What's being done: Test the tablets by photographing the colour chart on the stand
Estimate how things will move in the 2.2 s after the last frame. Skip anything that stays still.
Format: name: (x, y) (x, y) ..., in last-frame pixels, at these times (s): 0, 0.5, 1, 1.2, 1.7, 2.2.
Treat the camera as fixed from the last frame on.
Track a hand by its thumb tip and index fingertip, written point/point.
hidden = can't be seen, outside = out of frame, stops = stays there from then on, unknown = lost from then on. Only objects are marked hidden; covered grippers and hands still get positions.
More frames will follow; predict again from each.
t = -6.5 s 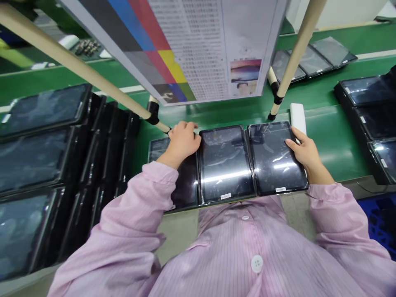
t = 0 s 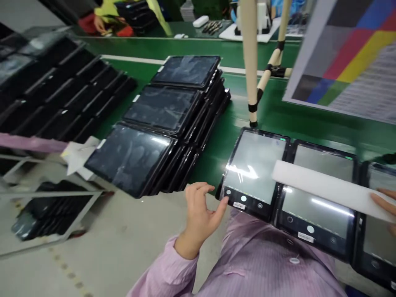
white foam strip: hidden hidden (353, 196) (342, 195) (343, 197) (346, 196)
left hand: (225, 195)/(220, 190) (215, 190)/(214, 188) (270, 223)/(284, 223) (295, 236)/(314, 238) (339, 255)/(353, 255) (389, 285)/outside

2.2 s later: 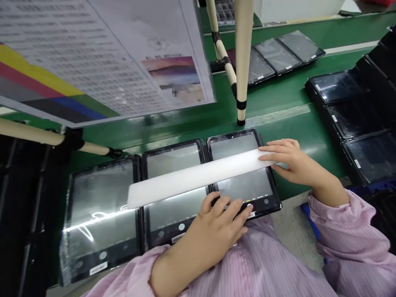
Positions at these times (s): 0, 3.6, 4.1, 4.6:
white foam strip: (204, 175) (265, 209) stops
black tablet in film: (102, 219) (72, 205) (105, 191) outside
left hand: (244, 221)/(251, 211) (117, 292)/outside (161, 243)/outside outside

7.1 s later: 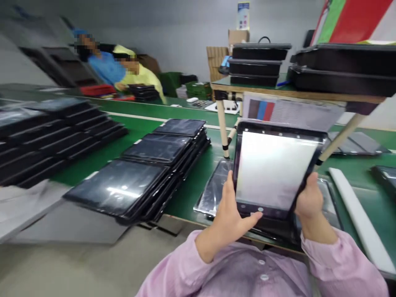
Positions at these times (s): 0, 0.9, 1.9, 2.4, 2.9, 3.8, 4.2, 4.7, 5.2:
black tablet in film: (275, 172) (264, 177) (260, 201) (267, 199) stops
black tablet in film: (328, 206) (328, 206) (310, 215) (324, 230) (315, 211) (272, 164) (269, 167) (308, 191) (322, 215)
left hand: (259, 211)/(229, 170) (230, 183)/(226, 167) (248, 186)/(244, 175) (291, 244)/(295, 254) (273, 214)/(276, 198) (259, 207)/(224, 168) (228, 187)/(228, 169) (269, 196)/(262, 179) (311, 224)/(298, 196)
right hand: (308, 172)/(287, 163) (311, 175)/(293, 151) (326, 183)/(318, 186) (367, 208)/(348, 202) (379, 188)/(363, 166) (311, 160)/(285, 150) (314, 163)/(288, 151) (375, 190)/(366, 160) (354, 196)/(337, 187)

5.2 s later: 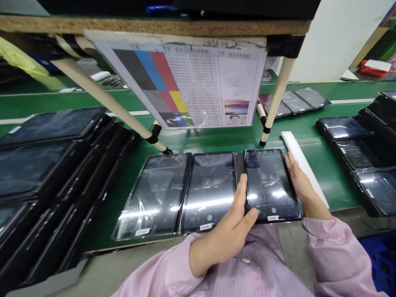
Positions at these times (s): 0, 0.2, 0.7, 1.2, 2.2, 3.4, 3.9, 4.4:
black tablet in film: (155, 196) (155, 196) (155, 196) (155, 196) (160, 193) (262, 175) (348, 124) (347, 121)
black tablet in film: (209, 190) (209, 190) (209, 190) (209, 190) (209, 190) (331, 215) (380, 151) (357, 145)
black tablet in film: (271, 185) (268, 184) (268, 184) (268, 184) (268, 184) outside outside (380, 173)
black tablet tray: (240, 165) (240, 165) (240, 165) (240, 165) (240, 165) (340, 216) (376, 156) (355, 150)
left hand: (251, 206)/(243, 176) (216, 200)/(221, 179) (189, 193)/(196, 181) (143, 200)/(154, 189) (132, 203)/(135, 197) (253, 170)/(245, 154) (338, 113)/(339, 113) (259, 156)/(261, 156)
right hand: (297, 158)/(287, 150) (283, 171)/(276, 160) (266, 193)/(253, 175) (234, 191)/(229, 185) (297, 186)/(287, 179) unknown

